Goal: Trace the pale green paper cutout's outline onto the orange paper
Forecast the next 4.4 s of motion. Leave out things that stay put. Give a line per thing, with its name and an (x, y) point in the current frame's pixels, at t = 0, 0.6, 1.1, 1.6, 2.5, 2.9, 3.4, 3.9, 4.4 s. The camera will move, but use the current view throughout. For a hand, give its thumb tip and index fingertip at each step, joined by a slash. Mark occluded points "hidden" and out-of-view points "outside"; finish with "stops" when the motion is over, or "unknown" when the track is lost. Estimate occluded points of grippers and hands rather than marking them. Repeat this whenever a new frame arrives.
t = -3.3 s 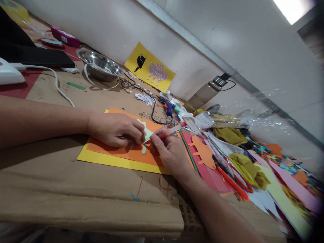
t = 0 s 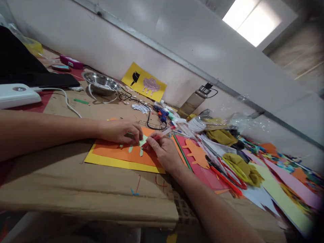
red pen with translucent barrel: (158, 136) (163, 138) (160, 139) (160, 139) (159, 138) (160, 136) (155, 131) stops

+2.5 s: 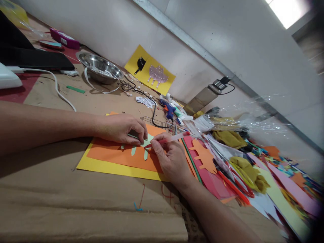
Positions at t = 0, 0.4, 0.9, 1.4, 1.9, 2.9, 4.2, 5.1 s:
red pen with translucent barrel: (168, 140) (169, 138) (164, 132) (163, 134) (163, 134) (163, 134) (163, 135) (161, 135)
right hand: (150, 141)/(150, 147) (152, 139)/(152, 145) (145, 134)/(146, 143) (147, 136)/(147, 145) (147, 137)/(147, 145) (148, 137)/(149, 146) (148, 137)/(149, 145) (143, 137)/(144, 144)

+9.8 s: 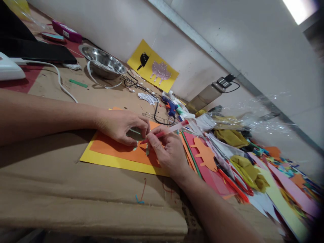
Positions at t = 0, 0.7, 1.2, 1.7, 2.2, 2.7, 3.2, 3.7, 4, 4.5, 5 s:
red pen with translucent barrel: (165, 132) (162, 132) (161, 134) (164, 135) (161, 136) (159, 136) (162, 136) (159, 136) (163, 132) (161, 131) (160, 131)
left hand: (136, 143)/(140, 141) (134, 143)/(140, 142) (136, 142)/(140, 142) (135, 143)/(140, 142) (136, 143)/(140, 142) (136, 144)/(140, 143) (136, 144)/(141, 143) (138, 145)/(140, 143) (140, 137)/(140, 141) stops
right hand: (146, 135)/(147, 142) (143, 134)/(146, 142) (142, 138)/(144, 144) (145, 138)/(146, 145) (142, 140)/(144, 147) (140, 141)/(143, 148) (143, 140)/(145, 148) (140, 140)/(143, 148) (143, 134)/(146, 141) (140, 133)/(143, 139) (140, 133)/(142, 139)

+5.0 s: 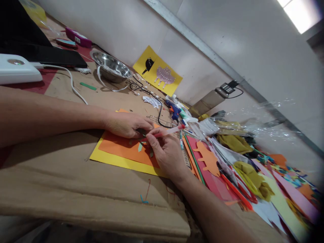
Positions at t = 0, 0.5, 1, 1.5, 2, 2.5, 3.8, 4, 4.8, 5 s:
left hand: (144, 138)/(148, 143) (140, 134)/(147, 142) stops
right hand: (145, 134)/(147, 140) (146, 135)/(147, 141) (145, 135)/(147, 142) (143, 137)/(146, 145) (143, 139)/(145, 146) (144, 140)/(145, 146) (143, 141)/(146, 149) (146, 140)/(148, 147) (144, 140)/(147, 147) (143, 141)/(147, 148)

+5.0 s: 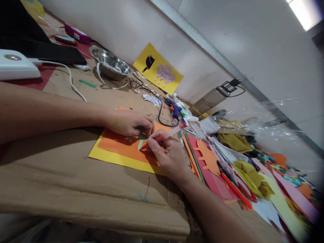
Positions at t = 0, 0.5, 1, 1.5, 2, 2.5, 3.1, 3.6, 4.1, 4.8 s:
red pen with translucent barrel: (164, 136) (168, 133) (174, 132) (174, 131) (171, 130) (171, 131) (173, 135) (167, 140) stops
left hand: (138, 132)/(143, 140) (137, 132)/(145, 140) (136, 130)/(144, 139) (137, 130)/(144, 139) (136, 131)/(144, 140) (137, 137)/(145, 141) (139, 140)/(145, 141) (139, 143)/(145, 141) stops
right hand: (143, 139)/(146, 146) (151, 132)/(154, 140) (162, 128)/(159, 137) (167, 126)/(159, 134) (164, 126)/(158, 135) (161, 127)/(157, 137) (153, 134)/(153, 141) (149, 141)/(150, 148) (147, 141)/(147, 148) (146, 141)/(146, 148)

